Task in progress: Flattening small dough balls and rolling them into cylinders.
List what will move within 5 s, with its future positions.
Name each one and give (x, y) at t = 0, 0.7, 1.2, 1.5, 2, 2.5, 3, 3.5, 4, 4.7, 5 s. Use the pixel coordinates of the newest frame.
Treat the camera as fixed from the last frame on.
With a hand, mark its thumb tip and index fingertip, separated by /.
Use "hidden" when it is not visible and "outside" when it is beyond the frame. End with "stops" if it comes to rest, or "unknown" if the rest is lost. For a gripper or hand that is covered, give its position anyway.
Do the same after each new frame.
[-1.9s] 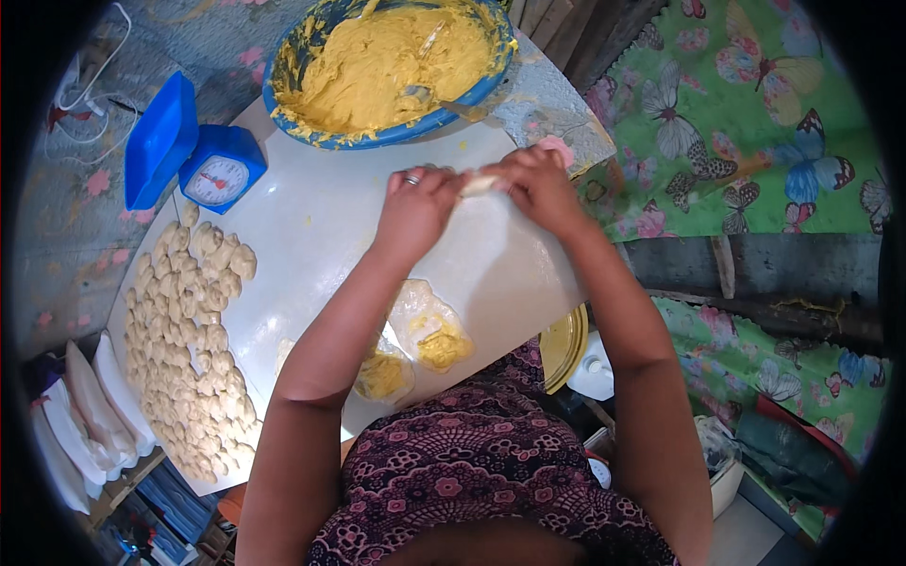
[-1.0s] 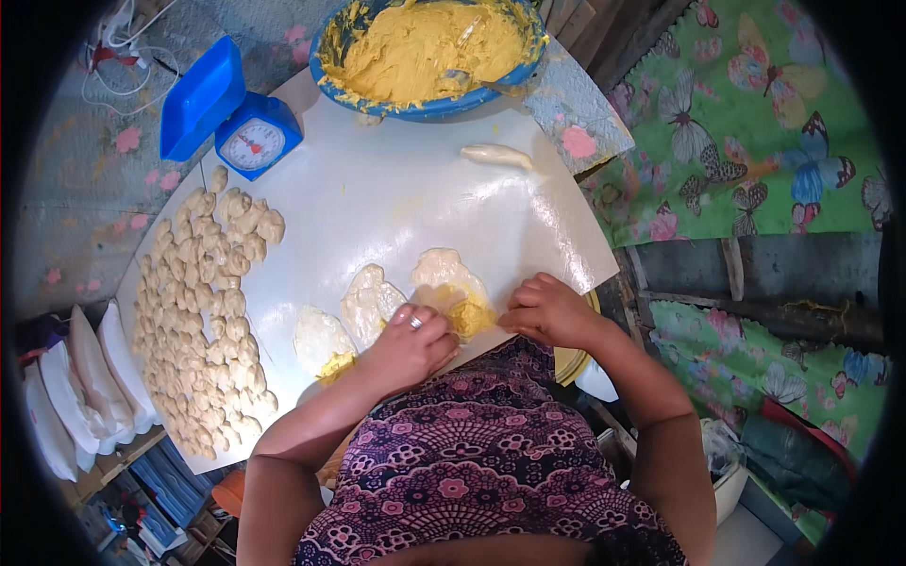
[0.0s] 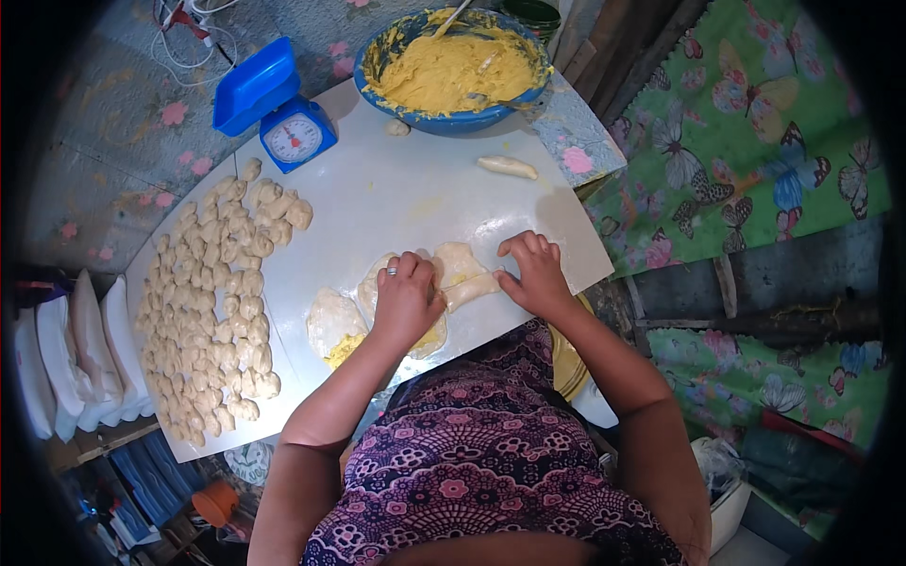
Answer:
dough piece with yellow filling: (464, 277) (458, 274) (459, 266) (457, 264) (458, 265) (447, 271) (456, 267) (457, 268) (457, 259) (456, 250) (457, 244)
left hand: (436, 295)/(433, 285) (423, 284)/(423, 271) (429, 286)/(433, 271) (431, 290)/(435, 269) (434, 300)/(439, 277) (445, 301)/(436, 238) (441, 313)/(437, 252) (439, 296)/(428, 257) (432, 276)/(435, 258) (431, 264)/(440, 242) (432, 261)/(440, 243)
right hand: (500, 278)/(504, 267) (487, 269)/(490, 260) (480, 267)/(475, 253) (482, 272)/(473, 254) (470, 276)/(454, 235) (459, 268)/(439, 227) (456, 261)/(440, 220) (475, 285)/(465, 252) (467, 270)/(459, 257) (471, 260)/(461, 244) (467, 255)/(458, 237)

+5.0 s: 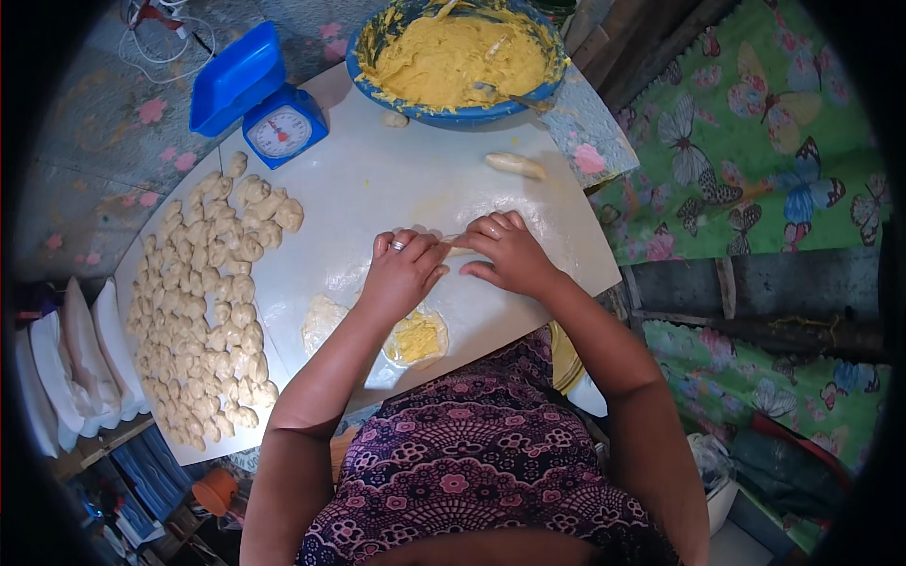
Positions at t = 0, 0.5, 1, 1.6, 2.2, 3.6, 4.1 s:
dough piece with yellow filling: (459, 248) (457, 233) (457, 223) (453, 202) (468, 180) stops
dough piece with yellow filling: (418, 333) (418, 333) (418, 333) (418, 333) (418, 333) (393, 303) (393, 301)
left hand: (432, 264)/(440, 245) (427, 242)/(434, 218) (431, 234)/(441, 212) (437, 210)/(441, 190) (399, 263)/(403, 238) (396, 342)/(389, 332) (402, 340)/(398, 330)
right hand: (469, 259)/(460, 239) (481, 237)/(475, 215) (470, 230)/(465, 208) (468, 210)/(463, 186) (485, 284)/(482, 271) (445, 315)/(443, 307) (442, 318)/(433, 307)

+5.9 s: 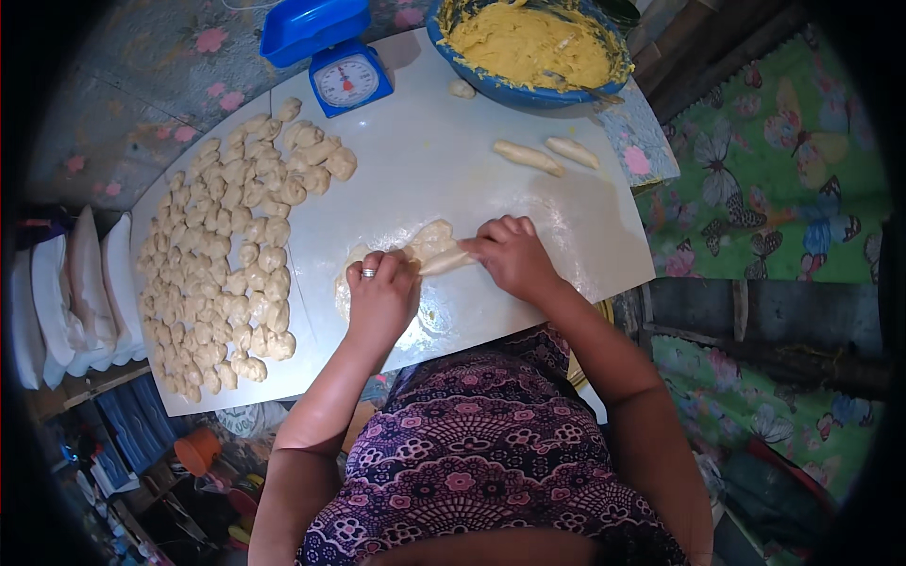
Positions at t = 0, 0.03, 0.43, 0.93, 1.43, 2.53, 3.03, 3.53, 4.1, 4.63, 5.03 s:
dough piece with yellow filling: (440, 250) (440, 250) (441, 247) (447, 249) (443, 255) (439, 245) (441, 233) (446, 228) (444, 217) (440, 210) (445, 189)
left hand: (415, 285)/(413, 264) (414, 283)/(412, 263) (417, 272)/(424, 255) (430, 280)/(429, 242) (436, 276)/(420, 223) (409, 265)/(413, 247) (410, 261)/(418, 243) (410, 243)/(412, 225) (417, 231)/(423, 208) (416, 218)/(424, 200) (410, 197)/(419, 178)
right hand: (475, 260)/(463, 241) (475, 259)/(463, 241) (467, 265)/(453, 237) (474, 271)/(458, 220) (440, 247)/(425, 201) (462, 246)/(453, 232) (472, 248)/(461, 228) (476, 232)/(465, 213) (465, 234)/(456, 210) (457, 215)/(449, 196) (473, 199)/(465, 183)

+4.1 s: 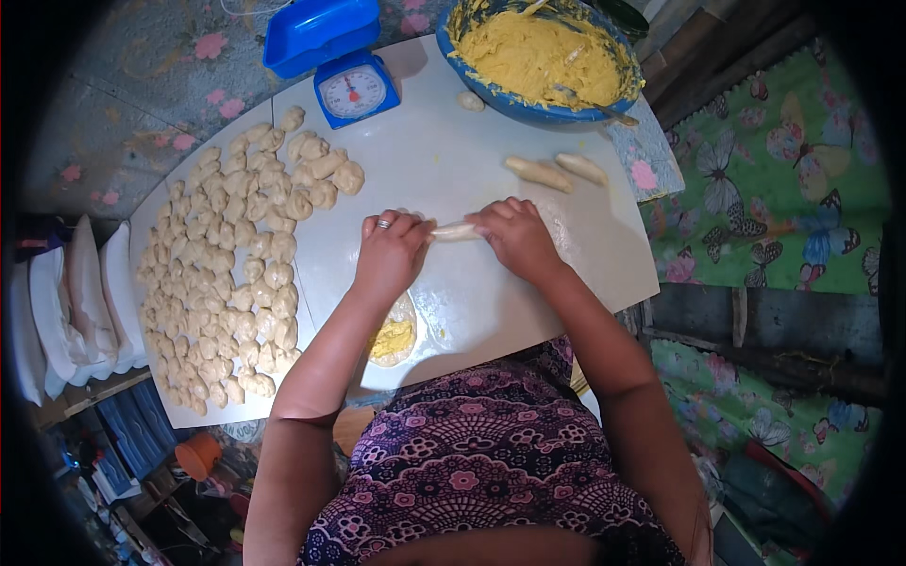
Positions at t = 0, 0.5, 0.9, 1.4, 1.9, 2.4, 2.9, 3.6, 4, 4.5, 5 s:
dough piece with yellow filling: (453, 232) (449, 225) (454, 204) (445, 190) (507, 196) (516, 205) stops
dough piece with yellow filling: (392, 331) (392, 331) (392, 331) (392, 331) (392, 331) (380, 306) (383, 300) (378, 298) (373, 293) (377, 287) (383, 287)
left hand: (425, 246)/(432, 223) (425, 234)/(433, 214) (418, 212)/(428, 192) (429, 195)/(435, 171) (441, 226)/(451, 203) (388, 362)/(383, 354) (369, 325)/(369, 314) (360, 324)/(360, 307) (365, 321)/(357, 298) (367, 314)/(368, 293) (368, 312)/(353, 268)
right hand: (473, 249)/(464, 225) (467, 231)/(459, 212) (482, 214)/(474, 198) (455, 201)/(447, 179) (511, 243)/(507, 226) (422, 353)/(416, 347) (416, 316)/(411, 308) (411, 317)/(408, 308) (406, 310)/(391, 299) (403, 303)/(394, 292) (405, 305)/(388, 254)

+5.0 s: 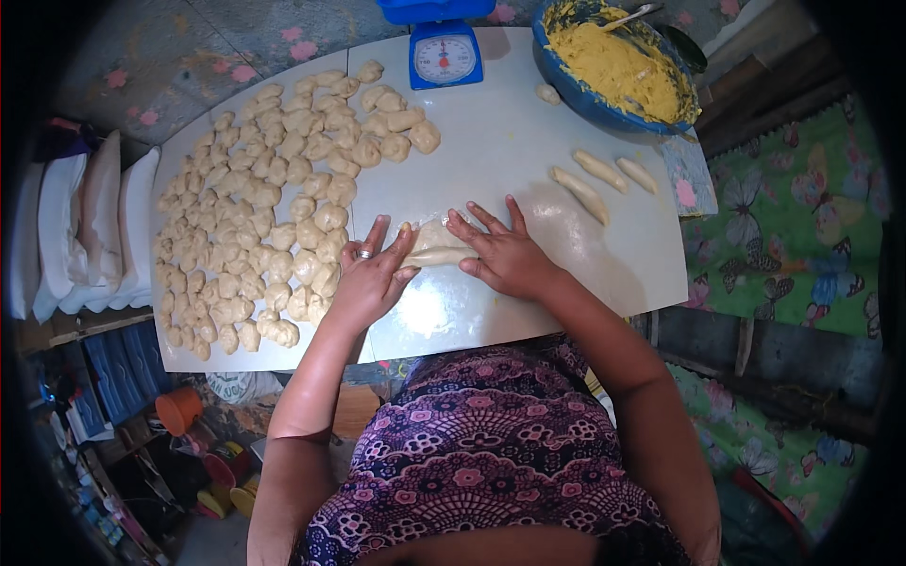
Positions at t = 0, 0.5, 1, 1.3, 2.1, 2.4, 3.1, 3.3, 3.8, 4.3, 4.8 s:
dough piece with yellow filling: (439, 249) (428, 246) (432, 241) (430, 239) (433, 237) (432, 236) (427, 213) (428, 216) (434, 194) (430, 186) (433, 175)
left hand: (416, 272)/(409, 226) (427, 264)/(408, 212) (412, 259)/(412, 236) (413, 260)/(413, 241) (405, 243)/(407, 227) (415, 249)/(416, 226) (409, 228)/(411, 205) (407, 225)/(410, 202) (396, 206)/(397, 183) (406, 196)/(409, 178) (396, 190)/(402, 170)
right hand: (456, 271)/(448, 218) (431, 255)/(424, 198) (457, 255)/(449, 237) (451, 260)/(440, 241) (467, 237)/(460, 228) (451, 247)/(436, 229) (445, 222)/(438, 207) (443, 220)/(433, 202) (467, 187)/(459, 171) (454, 187)/(445, 173) (466, 183)/(455, 164)

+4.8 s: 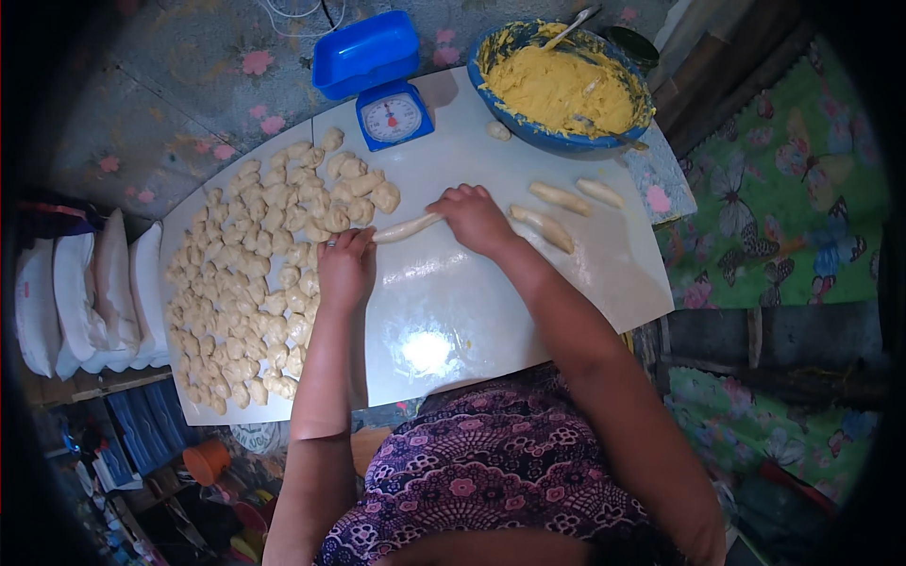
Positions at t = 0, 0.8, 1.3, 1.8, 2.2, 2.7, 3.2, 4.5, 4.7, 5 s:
dough piece with yellow filling: (559, 197) (559, 197) (559, 197) (570, 202) (529, 180) (448, 154) stops
dough piece with yellow filling: (544, 228) (544, 228) (544, 228) (544, 228) (544, 228) (534, 221) (507, 189) (499, 191) stops
dough piece with yellow filling: (405, 228) (400, 214) (610, 226) (608, 223) (613, 231) (532, 162) stops
small dough ball: (384, 197) (384, 197) (384, 197) (384, 197) (384, 197) (384, 197) (384, 197) (383, 200) (371, 233) (422, 289)
left hand: (372, 248)/(374, 228) (393, 209)/(397, 198) (584, 211)/(584, 206) (552, 214)/(561, 193) (513, 186)/(522, 172) (480, 216)/(494, 184) (475, 185)/(491, 170) (398, 297)/(389, 273) (388, 263)/(381, 236) (442, 296)/(433, 275)
right hand: (436, 231)/(424, 214) (415, 242)/(410, 208) (623, 245)/(625, 231) (608, 237)/(617, 216) (609, 231)/(608, 217) (542, 229)/(540, 202) (550, 195)/(548, 171) (394, 202)/(400, 175) (391, 232)/(395, 205) (430, 289)/(429, 266)

